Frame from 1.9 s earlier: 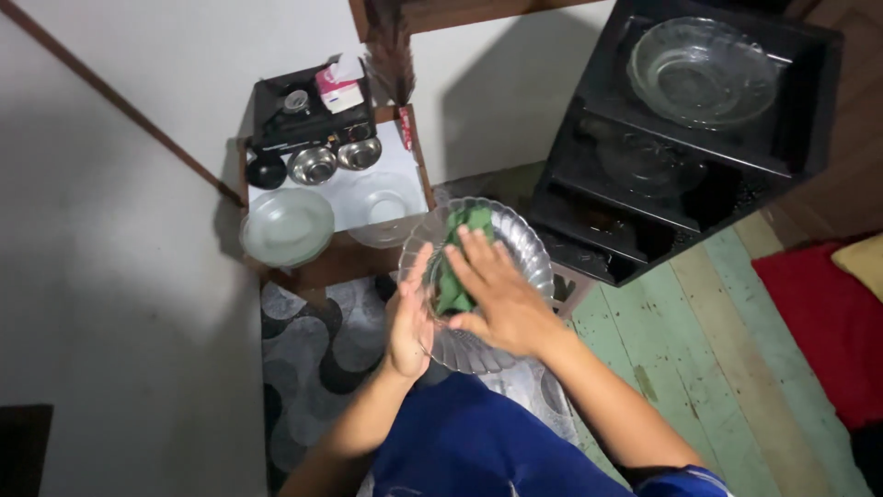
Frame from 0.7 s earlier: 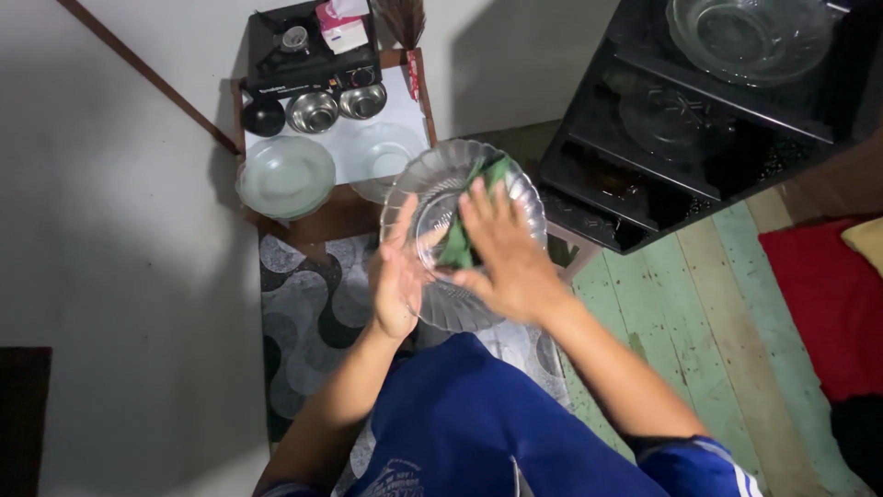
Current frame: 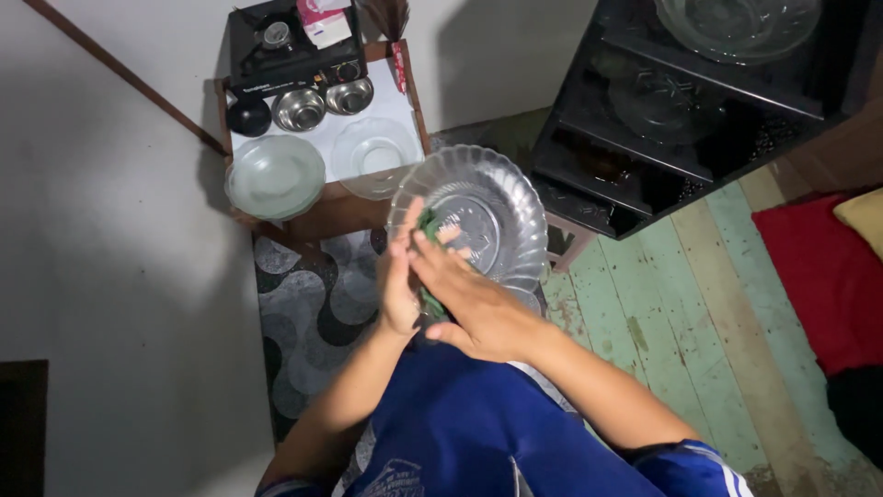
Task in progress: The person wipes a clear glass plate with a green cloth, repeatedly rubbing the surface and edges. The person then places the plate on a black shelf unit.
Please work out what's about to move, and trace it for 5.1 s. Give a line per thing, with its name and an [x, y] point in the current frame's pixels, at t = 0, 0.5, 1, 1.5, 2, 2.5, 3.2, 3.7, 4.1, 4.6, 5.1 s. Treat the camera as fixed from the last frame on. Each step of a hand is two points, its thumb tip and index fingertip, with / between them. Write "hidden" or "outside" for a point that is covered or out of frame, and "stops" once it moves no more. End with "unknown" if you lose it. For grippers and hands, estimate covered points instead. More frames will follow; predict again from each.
clear fluted glass plate: [466, 231] [465, 239] [467, 251] [462, 244] [419, 227] [435, 228] [431, 212] [453, 227] [485, 232] [412, 239] [421, 263]
green cloth: [430, 265] [474, 285] [529, 180] [439, 258] [442, 254] [471, 215] [465, 229] [474, 184] [433, 247] [415, 282] [435, 257]
left hand: [397, 245]/[419, 199] [391, 259]/[409, 206] [406, 269]/[420, 223] [410, 265]/[422, 221] [371, 266]/[370, 209] [375, 258]/[384, 206] [370, 245]/[373, 191] [389, 244]/[403, 194] [415, 247]/[432, 218] [352, 275]/[354, 224] [361, 272]/[372, 238]
right hand: [422, 341]/[408, 257] [473, 278]/[482, 249] [538, 214]/[546, 199] [459, 362]/[424, 275] [458, 361]/[431, 268] [462, 312]/[460, 223] [461, 319]/[456, 230] [456, 267]/[467, 180] [445, 346]/[424, 248] [428, 376]/[414, 278] [435, 333]/[431, 257]

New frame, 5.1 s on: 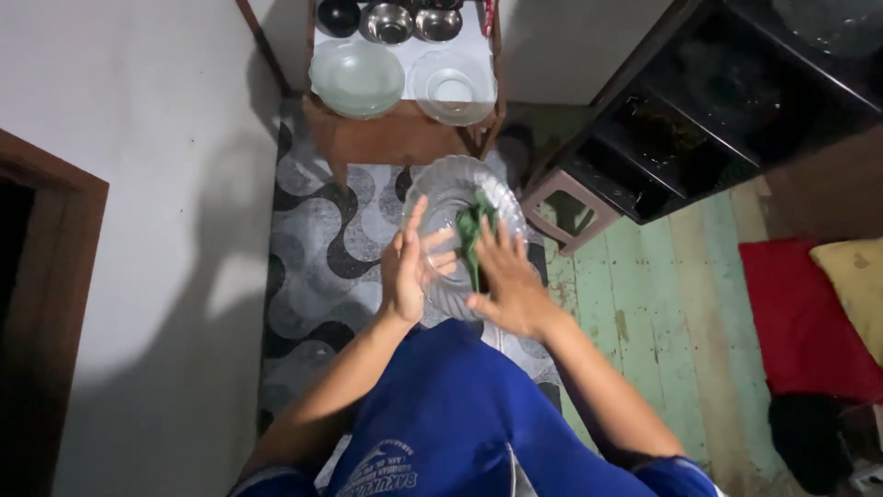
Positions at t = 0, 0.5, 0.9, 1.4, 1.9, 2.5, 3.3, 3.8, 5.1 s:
clear fluted glass plate: [464, 237] [454, 242] [488, 298] [465, 263] [505, 293] [527, 356] [537, 431] [516, 398] [499, 365]
green cloth: [475, 235] [486, 276] [566, 237] [448, 290] [474, 298] [523, 363] [567, 373] [547, 401] [511, 408]
left hand: [406, 230]/[416, 199] [421, 226]/[415, 211] [434, 321]/[446, 314] [421, 294]/[447, 277] [444, 291]/[467, 320] [470, 347]/[504, 356] [499, 406]/[531, 413] [449, 383]/[494, 397] [430, 365]/[456, 388]
right hand: [458, 309]/[468, 234] [484, 297]/[477, 277] [540, 268]/[550, 228] [451, 333]/[437, 302] [470, 362]/[463, 306] [508, 423]/[506, 382] [561, 410]/[555, 358] [546, 482]/[531, 396] outside/[483, 448]

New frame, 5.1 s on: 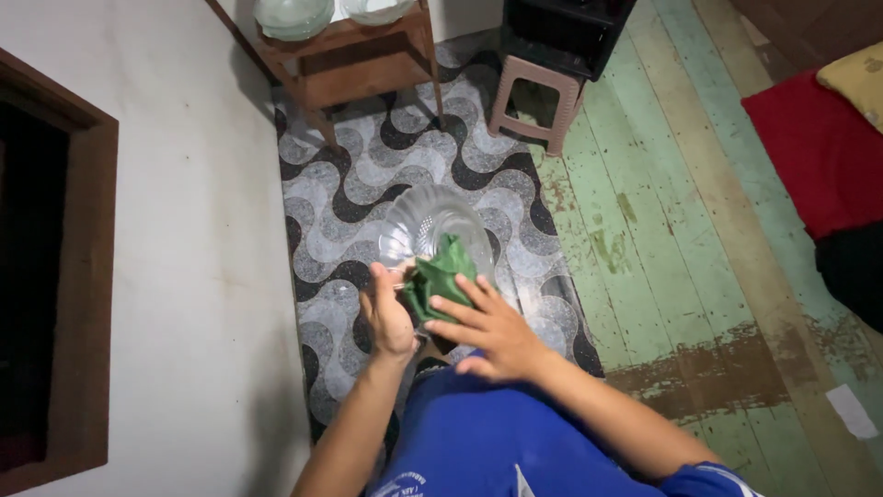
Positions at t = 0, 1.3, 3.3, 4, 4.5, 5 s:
clear fluted glass plate: [435, 255] [469, 300] [470, 281] [474, 281] [434, 255] [440, 225]
green cloth: [440, 283] [472, 239] [468, 282] [497, 251] [472, 234] [458, 238]
left hand: [367, 268]/[402, 287] [434, 283]/[470, 294] [460, 283]/[453, 282] [439, 279]/[467, 291] [406, 258]/[434, 282] [435, 266]/[429, 259]
right hand: [454, 377]/[424, 323] [472, 294]/[457, 245] unknown

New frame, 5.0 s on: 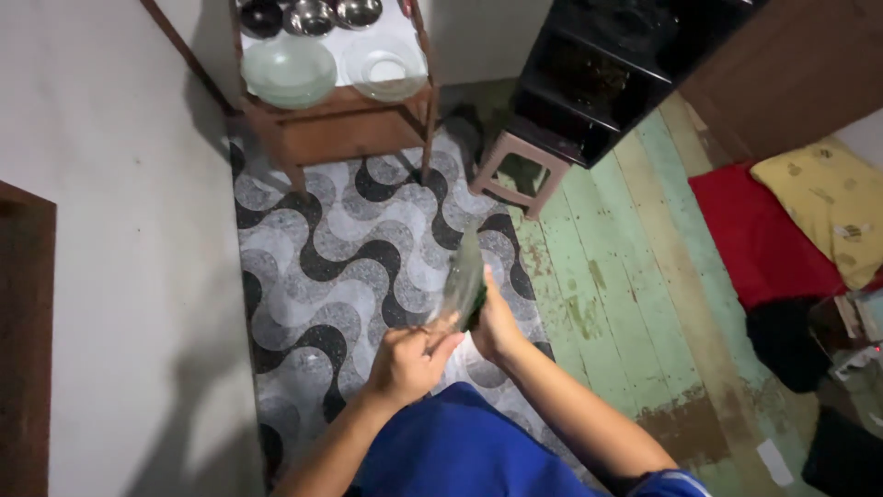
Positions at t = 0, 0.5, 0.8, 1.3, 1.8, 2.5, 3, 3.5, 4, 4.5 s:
clear fluted glass plate: [459, 290] [422, 290] [436, 291] [381, 229] [416, 254] [372, 245] [359, 222] [383, 245] [398, 250] [367, 239]
green cloth: [473, 301] [496, 249] [420, 226] [386, 248] [386, 203] [394, 240] [368, 232] [381, 201] [347, 221] [360, 257]
left hand: [460, 338]/[453, 330] [396, 335]/[410, 332] [408, 325]/[406, 328] [356, 269]/[365, 268] [387, 285]/[391, 291] [337, 282]/[360, 276] [326, 251]/[311, 213] [318, 259]/[324, 223] [325, 260]/[360, 225] [300, 261]/[319, 216]
right hand: [490, 259]/[455, 264] [499, 250]/[500, 233] [404, 285]/[388, 238] [386, 333]/[367, 263] [388, 282]/[371, 206] [411, 283]/[387, 269] [391, 280]/[355, 260] [367, 298]/[356, 207] [351, 320]/[324, 233] [368, 370]/[342, 273]

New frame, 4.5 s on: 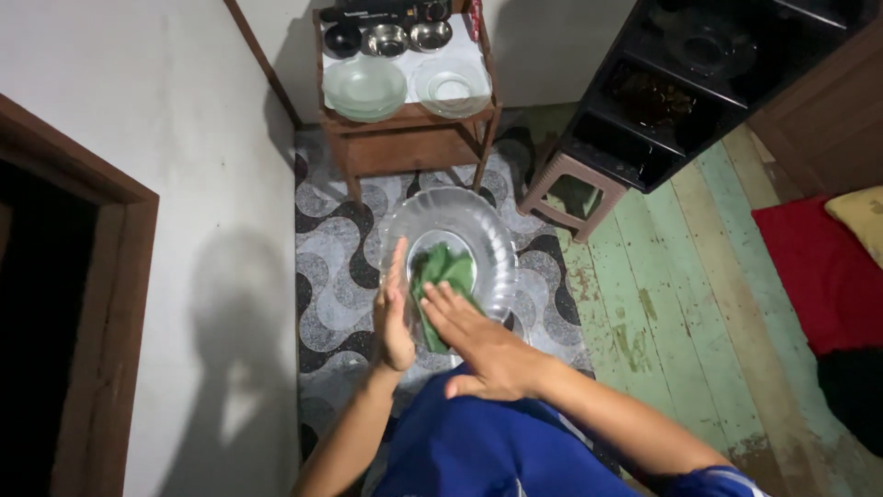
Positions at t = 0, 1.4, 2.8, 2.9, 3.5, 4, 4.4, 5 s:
clear fluted glass plate: [448, 269] [470, 252] [465, 327] [464, 334] [463, 336] [460, 342] [448, 319] [447, 336]
green cloth: [441, 287] [436, 259] [480, 266] [479, 272] [478, 268] [483, 284] [498, 290] [499, 303]
left hand: [387, 286]/[403, 241] [397, 279]/[421, 232] [383, 309]/[428, 278] [383, 305]/[427, 282] [388, 301]/[442, 281] [393, 292]/[451, 284] [393, 267]/[417, 262] [407, 265]/[430, 279]
right hand: [444, 402]/[421, 300] [446, 365]/[418, 265] [488, 287]/[503, 281] [490, 300]/[491, 259] [485, 270]/[493, 260] [465, 295]/[477, 280] [489, 277]/[501, 284] [480, 279]/[486, 265]

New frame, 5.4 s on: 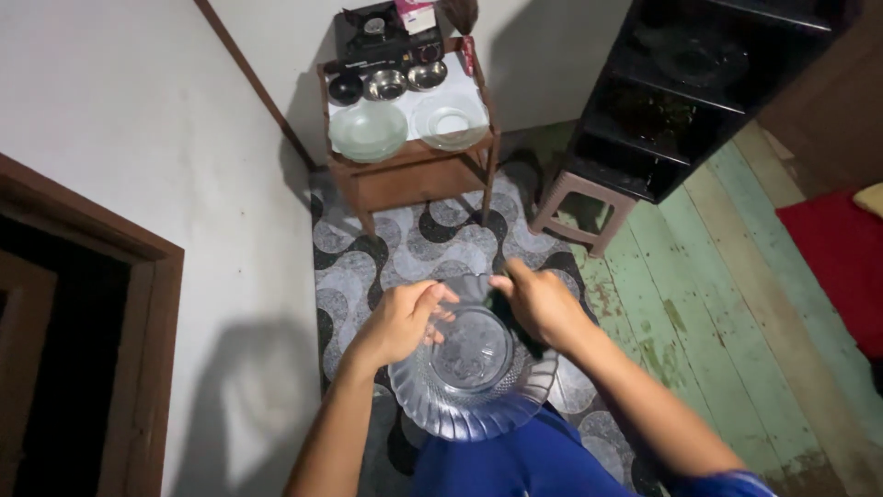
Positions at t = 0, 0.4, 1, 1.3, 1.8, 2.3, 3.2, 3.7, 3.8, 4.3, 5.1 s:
green cloth: [510, 315] [494, 302] [489, 298] [503, 294] [491, 295] [518, 293] [509, 285] [531, 332] [534, 330] [533, 317] [498, 288]
left hand: [439, 287]/[456, 300] [433, 283]/[455, 298] [441, 284]/[457, 299] [440, 281]/[461, 296] [457, 286]/[468, 307] [469, 283]/[481, 298] [428, 298]/[450, 284] [443, 285]/[462, 284] [447, 285]/[463, 284] [428, 299]/[455, 299] [440, 295]/[459, 300]
right hand: [493, 284]/[508, 287] [493, 301]/[511, 295] [478, 304]/[500, 303] [509, 321]/[529, 311] [478, 310]/[489, 299] [500, 309]/[508, 295] [489, 284]/[488, 268] [493, 295]/[504, 294] [491, 291]/[501, 292] [487, 280]/[485, 270] [487, 306]/[491, 260]

